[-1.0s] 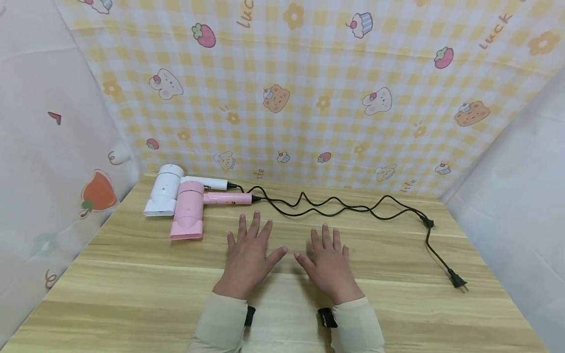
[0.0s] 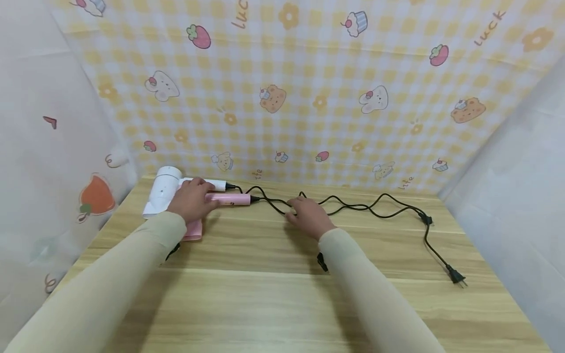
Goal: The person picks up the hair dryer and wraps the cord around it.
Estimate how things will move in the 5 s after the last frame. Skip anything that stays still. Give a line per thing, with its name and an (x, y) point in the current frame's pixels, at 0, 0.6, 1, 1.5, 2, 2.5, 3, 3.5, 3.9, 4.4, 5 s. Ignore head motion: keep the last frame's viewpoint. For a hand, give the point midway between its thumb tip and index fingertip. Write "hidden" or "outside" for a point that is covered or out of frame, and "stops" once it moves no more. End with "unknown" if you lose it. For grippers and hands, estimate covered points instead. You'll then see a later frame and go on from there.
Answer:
pink hair dryer with black cord: (203, 201) (206, 203) (203, 202) (213, 199) (220, 197) (223, 198) (230, 202) (242, 215) (244, 214) (245, 215) (249, 217)
left hand: (213, 196) (213, 203) (207, 199) (214, 197) (218, 193) (220, 195) (227, 202) (235, 215) (238, 215) (239, 215) (248, 218)
right hand: (284, 210) (281, 215) (295, 206) (307, 198) (317, 196) (322, 199) (316, 204) (320, 211) (317, 222) (308, 229) (305, 240)

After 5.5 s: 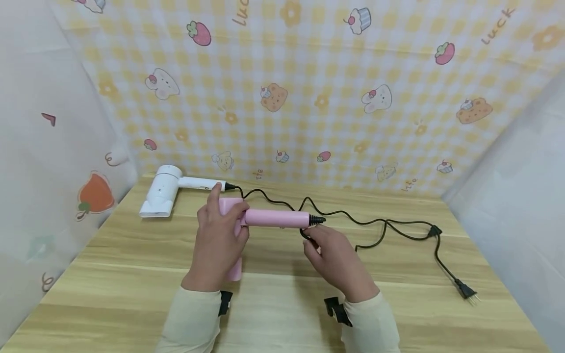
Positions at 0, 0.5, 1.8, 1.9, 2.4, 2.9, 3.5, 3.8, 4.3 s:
right hand: (301, 242) (303, 243) (311, 240) (311, 238) (312, 226) (320, 225) (324, 226) (323, 226) (318, 224)

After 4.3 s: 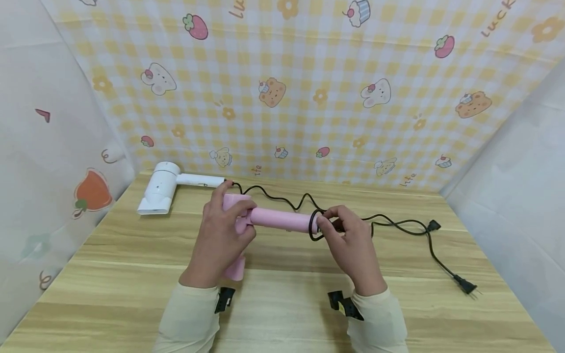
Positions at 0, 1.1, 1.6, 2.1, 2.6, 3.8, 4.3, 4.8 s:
left hand: (247, 220) (242, 215) (241, 215) (241, 214) (237, 213) (235, 215) (240, 216) (244, 217)
right hand: (317, 220) (306, 226) (310, 232) (311, 232) (300, 233) (304, 235) (313, 226) (321, 218)

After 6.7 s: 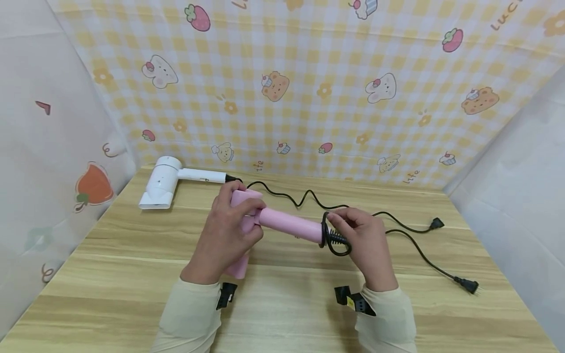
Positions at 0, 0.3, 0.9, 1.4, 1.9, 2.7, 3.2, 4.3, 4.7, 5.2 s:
pink hair dryer with black cord: (260, 218) (258, 216) (254, 210) (250, 209) (248, 210) (249, 209) (253, 209) (251, 209) (258, 212) (260, 214)
left hand: (255, 220) (254, 218) (251, 213) (247, 211) (244, 211) (243, 210) (247, 210) (246, 211) (252, 214) (253, 216)
right hand: (325, 218) (322, 223) (315, 232) (308, 231) (305, 242) (314, 236) (316, 225) (324, 214) stops

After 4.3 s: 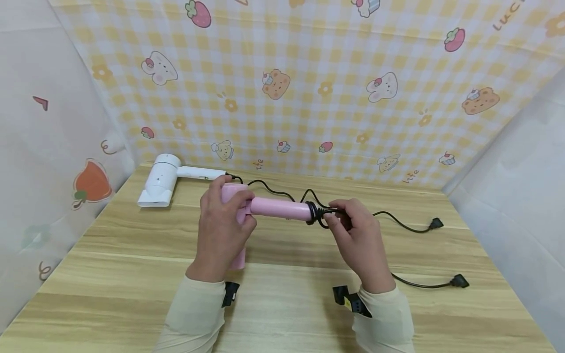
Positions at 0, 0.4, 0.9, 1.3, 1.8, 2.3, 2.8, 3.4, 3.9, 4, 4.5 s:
pink hair dryer with black cord: (252, 208) (258, 211) (260, 213) (263, 215) (264, 215) (259, 212) (257, 209) (253, 207) (251, 204) (250, 204) (247, 204)
left hand: (246, 209) (253, 213) (254, 214) (257, 217) (257, 218) (253, 214) (252, 210) (248, 208) (246, 206) (245, 205) (241, 206)
right hand: (325, 213) (329, 211) (328, 213) (331, 214) (329, 215) (319, 219) (314, 228) (308, 229) (306, 233) (305, 234) (307, 241)

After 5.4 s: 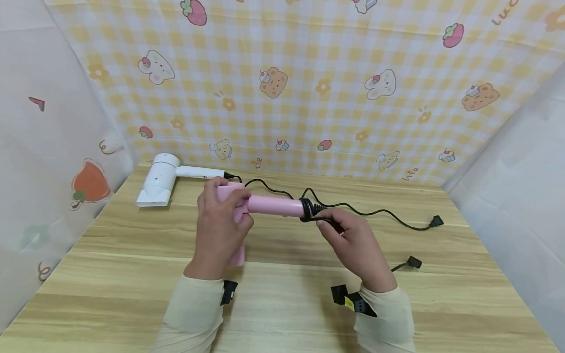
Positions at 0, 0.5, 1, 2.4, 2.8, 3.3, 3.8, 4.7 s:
pink hair dryer with black cord: (248, 206) (255, 209) (257, 211) (260, 213) (257, 209) (254, 205) (252, 203) (248, 203)
left hand: (243, 207) (249, 211) (252, 213) (252, 215) (251, 211) (248, 208) (246, 205) (243, 205)
right hand: (314, 224) (320, 217) (325, 211) (320, 216) (320, 222) (313, 226) (306, 226) (305, 235)

